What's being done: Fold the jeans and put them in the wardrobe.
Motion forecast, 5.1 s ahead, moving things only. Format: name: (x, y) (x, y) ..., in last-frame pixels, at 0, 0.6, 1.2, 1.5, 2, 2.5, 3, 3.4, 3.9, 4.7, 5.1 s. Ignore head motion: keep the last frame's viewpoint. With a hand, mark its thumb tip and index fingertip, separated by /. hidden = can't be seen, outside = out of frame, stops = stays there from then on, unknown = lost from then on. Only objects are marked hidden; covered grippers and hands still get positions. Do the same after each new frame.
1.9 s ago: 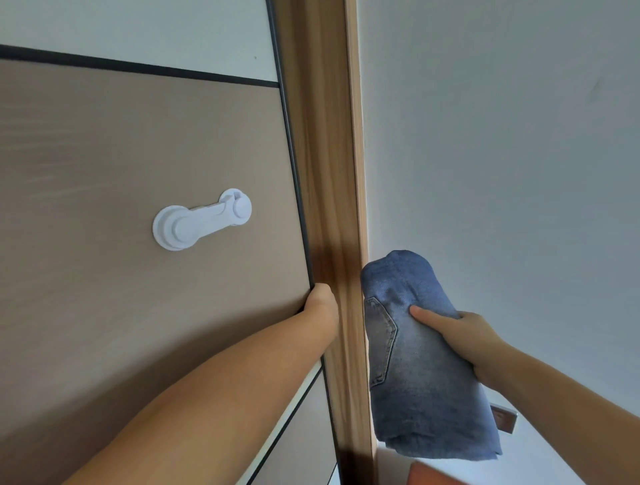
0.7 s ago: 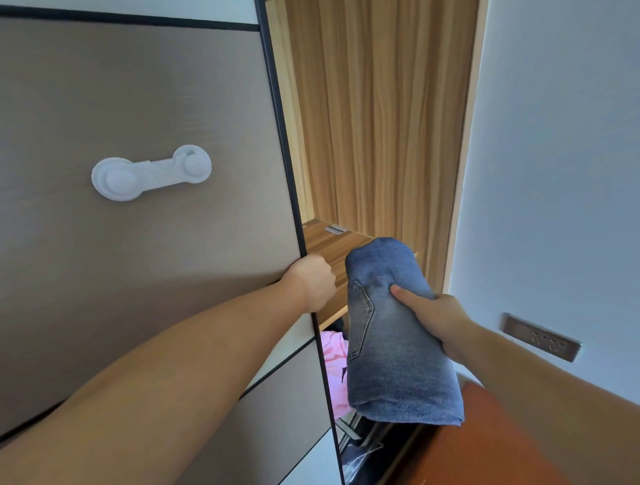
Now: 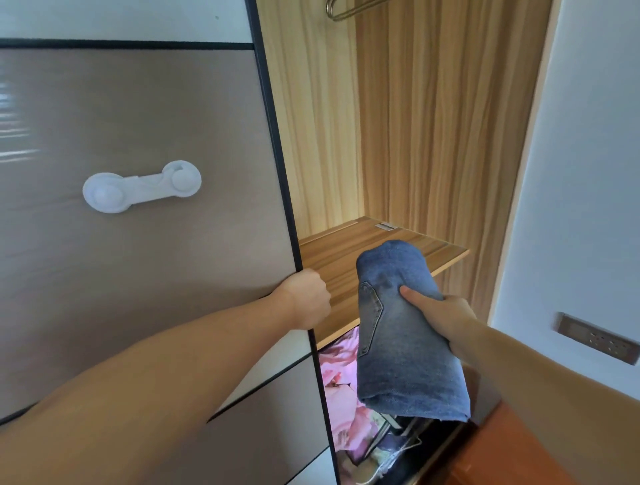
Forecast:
folded blue jeans: (407, 333) (397, 293) (392, 227) (364, 226) (336, 265) (318, 253) (306, 242) (299, 245) (299, 245) hidden hidden
sliding wardrobe door with white latch: (145, 250) (177, 348) (177, 348) (177, 348) hidden hidden hidden hidden hidden hidden hidden
left hand: (315, 302)/(298, 307) (375, 214)/(378, 248) (351, 193)/(344, 213) (325, 207)/(331, 221) (326, 266)/(310, 244) (311, 269)/(306, 245) (308, 261)/(297, 240) (339, 240)/(335, 229) (430, 269)/(425, 253) unknown
right hand: (397, 287)/(413, 303) (387, 250)/(387, 256) (437, 217)/(413, 238) (394, 221)/(387, 218) (351, 261)/(339, 245) (330, 260)/(319, 238) (319, 250)/(311, 231) (352, 244)/(349, 223) (480, 268)/(480, 240) unknown

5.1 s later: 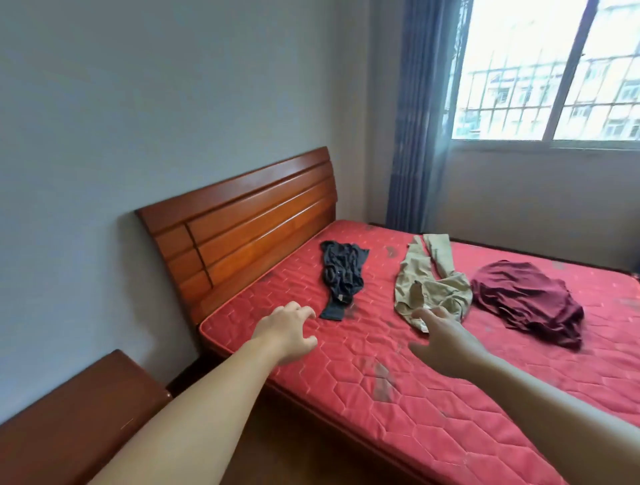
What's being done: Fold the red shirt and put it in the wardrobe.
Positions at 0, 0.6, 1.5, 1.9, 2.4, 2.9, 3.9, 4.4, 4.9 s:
dark red button-up shirt: (528, 298) (528, 298) (528, 298) (528, 298) (528, 298) (528, 298) (543, 332) (637, 337) outside
left hand: (317, 335)/(315, 312) (569, 355)/(555, 330) (575, 295)/(568, 286) (556, 296)/(548, 289) (521, 329)/(516, 323) (521, 333)/(514, 319) (546, 379)/(521, 378) (577, 314)/(579, 315) outside
right hand: (406, 343)/(409, 313) outside outside (632, 309)/(632, 302) (568, 345)/(569, 340) (542, 340)/(544, 330) (594, 390)/(607, 395) outside outside

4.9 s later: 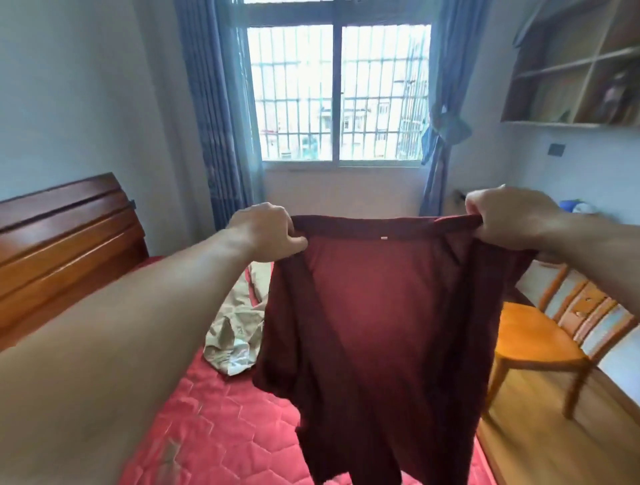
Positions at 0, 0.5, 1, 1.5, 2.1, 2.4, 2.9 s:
dark red button-up shirt: (385, 335) (398, 426) (329, 445) (307, 395) (311, 373) (310, 387) (318, 398)
left hand: (307, 237)/(292, 244) (201, 256)/(227, 216) (185, 310)/(168, 315) (227, 249)/(216, 255) (282, 280)/(289, 277) (287, 302)/(292, 298) (315, 355)/(315, 345)
right hand: (466, 226)/(479, 221) (515, 313)/(548, 312) (395, 280)/(403, 285) (363, 258)/(366, 267) (365, 286)/(370, 289) (358, 309)/(362, 312) (326, 354)/(328, 344)

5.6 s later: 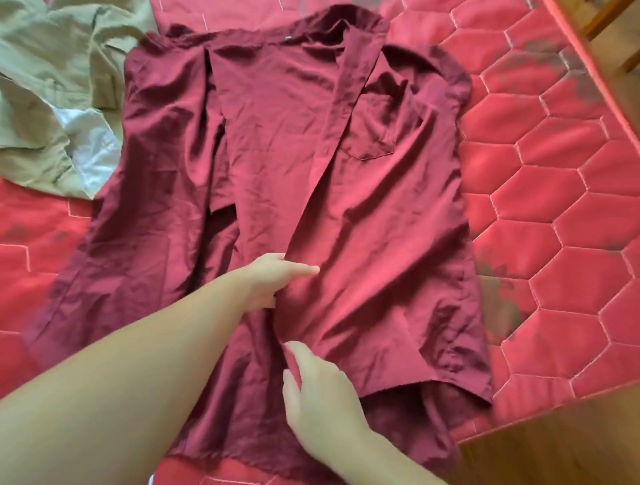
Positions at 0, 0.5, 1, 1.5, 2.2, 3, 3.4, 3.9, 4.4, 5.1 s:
dark red button-up shirt: hidden (279, 242) (288, 261) (278, 264) (256, 263) (263, 288) (318, 268) (328, 248) (316, 191) (302, 151)

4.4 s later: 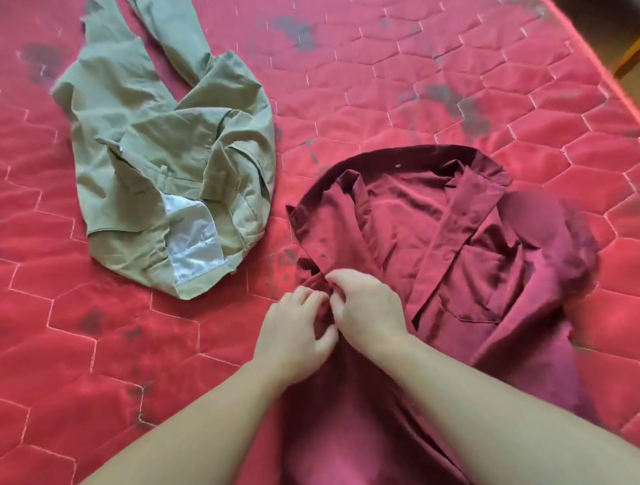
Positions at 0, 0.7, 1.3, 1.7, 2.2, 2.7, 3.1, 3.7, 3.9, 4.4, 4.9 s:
dark red button-up shirt: (440, 335) (416, 278) (430, 275) (431, 291) (441, 300) (437, 299) (429, 293) (434, 302) (434, 301) (428, 286) (430, 278)
left hand: (336, 326)/(331, 303) (328, 249)/(309, 274) (327, 249)/(307, 272) (327, 246)/(311, 271) (411, 274)/(404, 234) (405, 278)/(386, 233) (361, 248)/(346, 222) (280, 221)/(279, 224) (269, 211)/(272, 219) (295, 269)/(289, 246) (242, 186)/(248, 183)
right hand: (334, 288)/(327, 272) (419, 179)/(420, 193) (421, 179)/(419, 172) (488, 188)/(514, 177) (468, 177)/(470, 185) (472, 170)/(481, 195) (454, 179)/(464, 180) (330, 267)/(334, 234) (333, 261)/(337, 236) (322, 275)/(318, 255) (321, 263)/(325, 237)

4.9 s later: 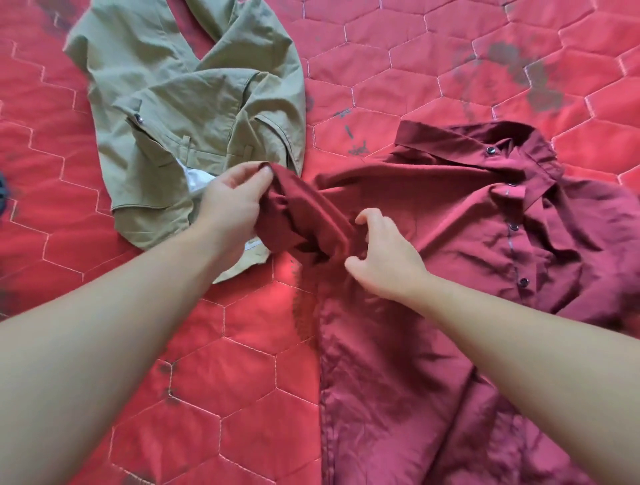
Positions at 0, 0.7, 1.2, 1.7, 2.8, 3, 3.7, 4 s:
dark red button-up shirt: (475, 285) (501, 338) (482, 345) (482, 336) (491, 310) (491, 299) (501, 305) (509, 323)
left hand: (272, 169)/(278, 166) (384, 282)/(375, 235) (369, 235)/(382, 234) (368, 292)/(377, 280) (402, 234)/(398, 193) (407, 198)/(407, 165) (500, 247)/(510, 216) (571, 274)/(543, 261)
right hand: (351, 254)/(357, 226) (455, 231)/(456, 220) (380, 236)/(401, 234) (423, 188)/(413, 198) (458, 217)/(473, 191) (417, 205)/(433, 200) (637, 250)/outside outside

